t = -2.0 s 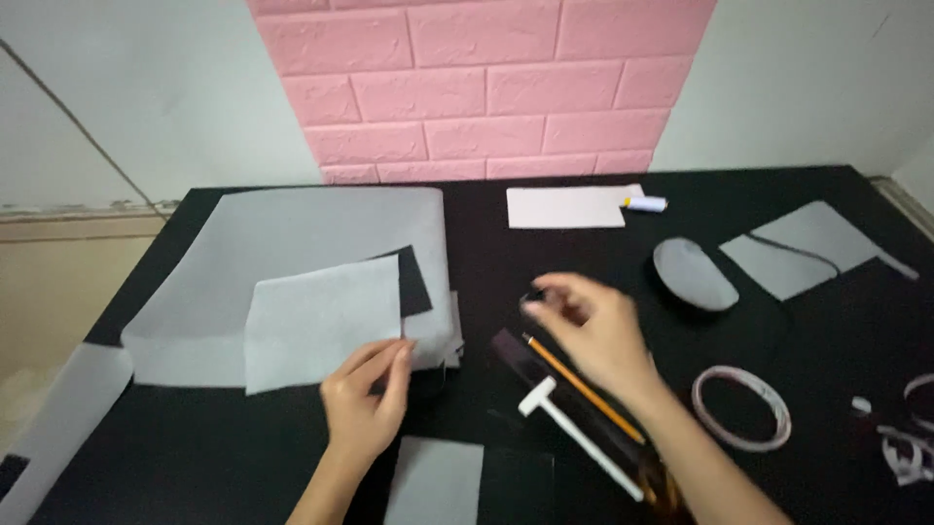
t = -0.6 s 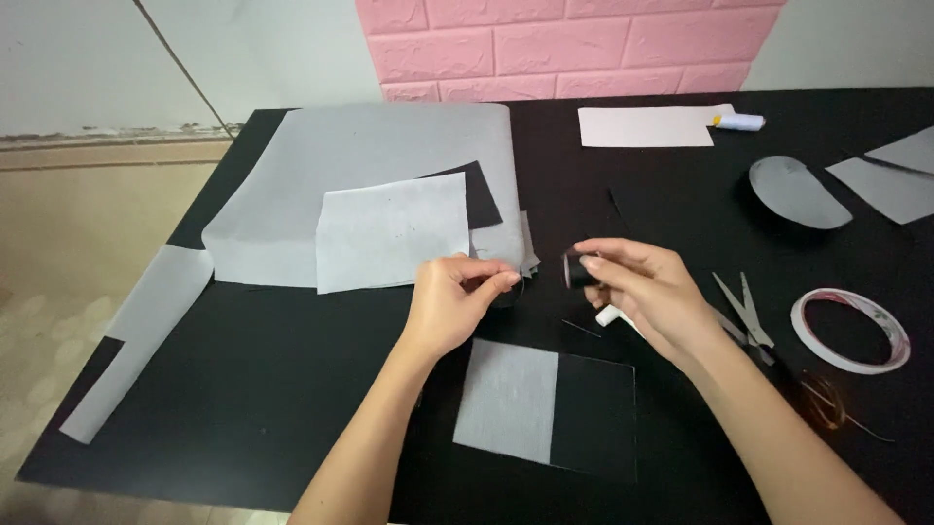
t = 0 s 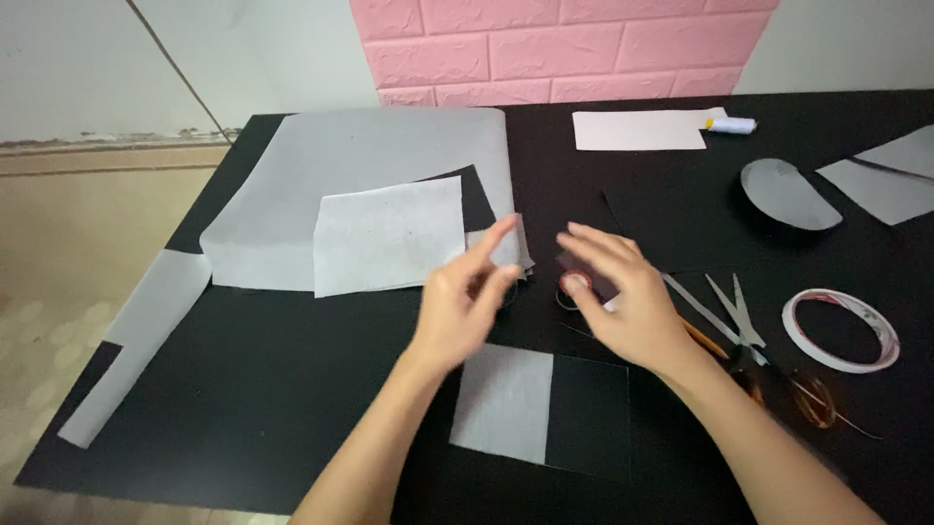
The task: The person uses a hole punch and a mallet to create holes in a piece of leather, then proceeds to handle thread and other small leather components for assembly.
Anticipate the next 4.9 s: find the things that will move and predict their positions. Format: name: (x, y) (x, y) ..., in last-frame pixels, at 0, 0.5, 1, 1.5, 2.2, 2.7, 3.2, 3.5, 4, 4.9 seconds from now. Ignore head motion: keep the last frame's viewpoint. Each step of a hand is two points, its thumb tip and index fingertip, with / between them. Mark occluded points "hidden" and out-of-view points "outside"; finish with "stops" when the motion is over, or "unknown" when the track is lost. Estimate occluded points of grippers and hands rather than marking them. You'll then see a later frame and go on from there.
sewing needle: (576, 330) (576, 330) (576, 330) (584, 344) (547, 277) (556, 279) stops
left hand: (513, 269)/(513, 223) (572, 321)/(574, 264) (554, 306)/(566, 281) (577, 345)/(577, 334) (541, 275)/(543, 268) (556, 286)/(549, 260) stops
right hand: (573, 284)/(558, 237) (556, 304)/(537, 301) (578, 303)/(563, 297) (596, 260)/(587, 255) (575, 275)/(566, 272) (563, 289)/(554, 285) stops

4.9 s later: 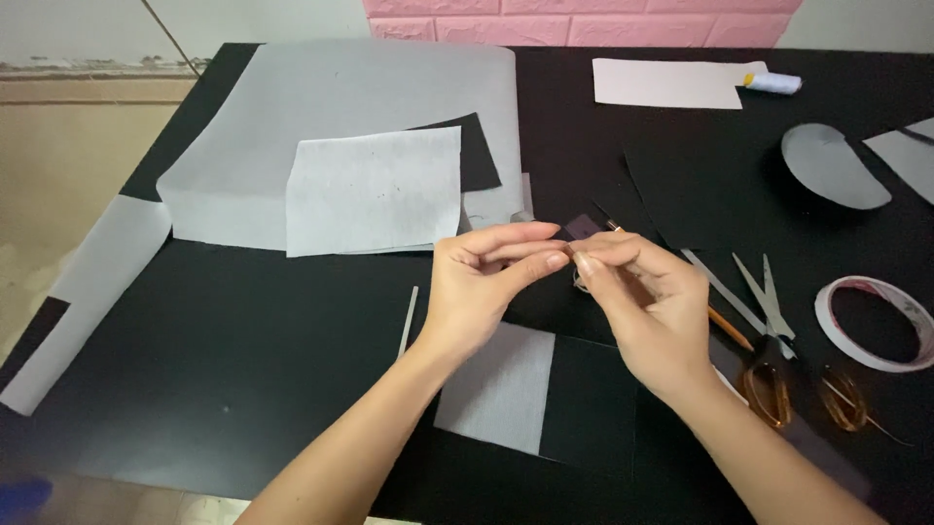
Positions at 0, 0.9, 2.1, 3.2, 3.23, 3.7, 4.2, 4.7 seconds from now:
sewing needle: (569, 249) (572, 253) (582, 275) hidden hidden hidden (602, 310) hidden
left hand: (571, 260)/(560, 225) (576, 265)/(566, 228) (575, 288)/(585, 234) (563, 268)/(573, 257) (561, 268)/(571, 258) (558, 271)/(566, 271) (522, 240)/(525, 243) (545, 257)/(553, 260)
right hand: (582, 260)/(571, 258) (583, 258)/(572, 255) (603, 236)/(577, 238) (588, 254)/(578, 235) (587, 254)/(577, 236) (584, 255)/(573, 238) (575, 263)/(554, 266) (565, 278)/(548, 264)

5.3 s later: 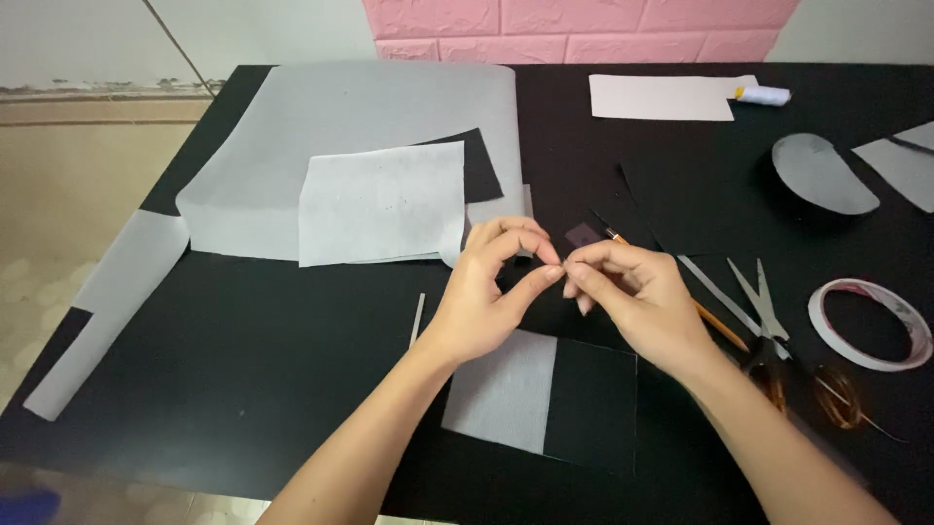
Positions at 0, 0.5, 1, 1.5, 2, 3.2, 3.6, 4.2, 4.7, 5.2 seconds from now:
left hand: (561, 269)/(556, 265) (555, 263)/(551, 270) (556, 267)/(555, 279) (552, 268)/(543, 266) (548, 266)/(527, 278) (553, 254)/(556, 248) (542, 244)/(552, 240) (562, 254)/(569, 251) (530, 243)/(551, 220) (587, 290)/(594, 280)

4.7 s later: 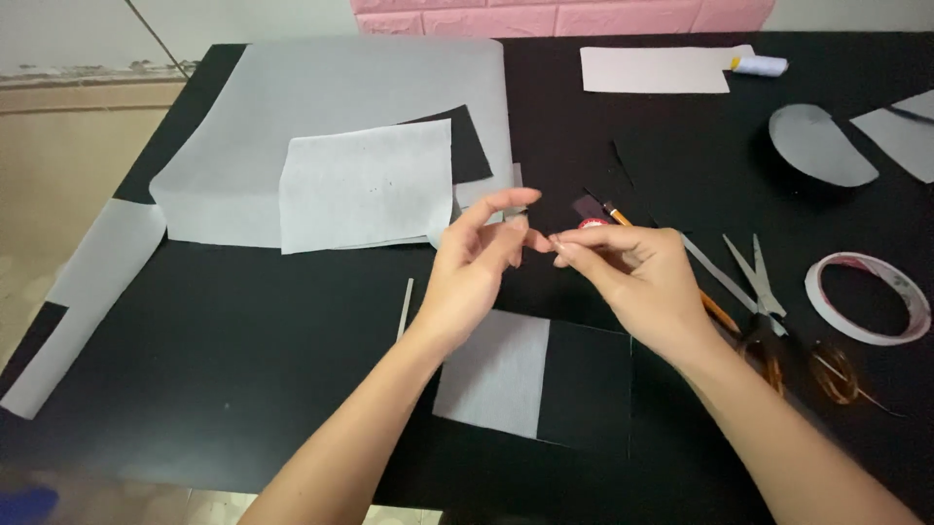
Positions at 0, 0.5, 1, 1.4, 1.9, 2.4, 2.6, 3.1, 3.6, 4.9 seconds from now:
left hand: (520, 220)/(542, 196) (580, 268)/(587, 258) (578, 274)/(585, 264) (580, 278)/(587, 269) (534, 228)/(543, 216) (546, 240)/(553, 232) (545, 244)/(550, 231) (546, 241)/(547, 237) (546, 246)/(546, 243) (567, 269)/(577, 271)
right hand: (567, 254)/(552, 239) (569, 251)/(560, 236) (572, 243)/(565, 230) (574, 240)/(569, 225) (570, 249)/(563, 235) (571, 247)/(561, 241) stops

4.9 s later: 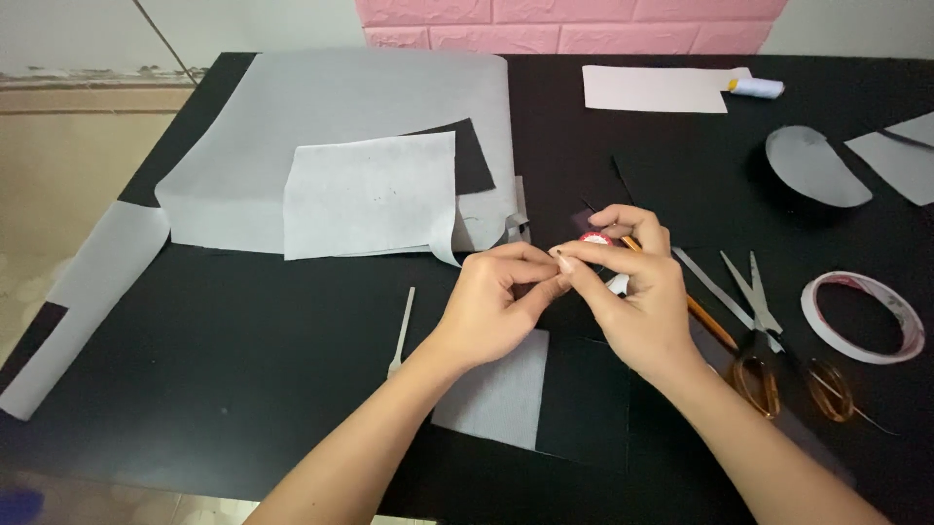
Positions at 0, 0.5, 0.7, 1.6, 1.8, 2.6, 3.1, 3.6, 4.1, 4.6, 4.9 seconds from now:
left hand: (567, 280)/(577, 282) (569, 282)/(579, 287) (569, 289)/(579, 292) (569, 296)/(572, 291) (571, 300)/(570, 299) (547, 261)/(552, 251) (545, 262)/(549, 260) (547, 252)/(554, 246) (512, 228)/(516, 226) (581, 303)/(588, 264) (574, 280)/(584, 269)
right hand: (563, 266)/(557, 251) (569, 266)/(559, 251) (570, 263)/(563, 247) (575, 261)/(569, 245) (576, 260)/(570, 244) (569, 262)/(556, 255) (565, 269)/(543, 263) (567, 264)/(551, 256) (566, 264)/(551, 264) (599, 229)/(581, 220) (623, 215)/(609, 205)

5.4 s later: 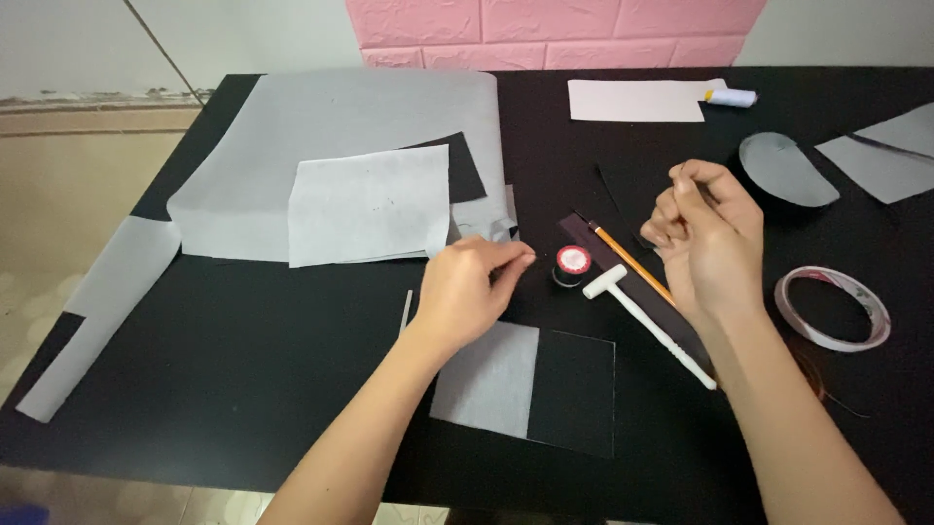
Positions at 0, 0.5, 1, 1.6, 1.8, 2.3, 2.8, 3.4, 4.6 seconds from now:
black thread spool with red label: (571, 265) (571, 265) (488, 207) (401, 201) (380, 221) (358, 231) (355, 239) (321, 222) (461, 274)
sewing needle: (561, 316) (561, 316) (547, 219) hidden hidden hidden hidden hidden hidden
left hand: (526, 259)/(530, 253) (552, 287)/(589, 230) (487, 216)/(478, 171) (395, 179)/(403, 183) (386, 176)/(390, 189) (369, 182)/(368, 206) (378, 209)/(363, 219) (305, 184)/(312, 193) (446, 207)/(481, 271)
right hand: (679, 178)/(674, 173) (676, 188)/(668, 189) (699, 178)/(692, 181) (737, 169)/(738, 157) (773, 161)/(778, 155) (842, 159)/(838, 155) (863, 164)/(866, 159) (917, 174)/(913, 176) (552, 280)/(574, 194)

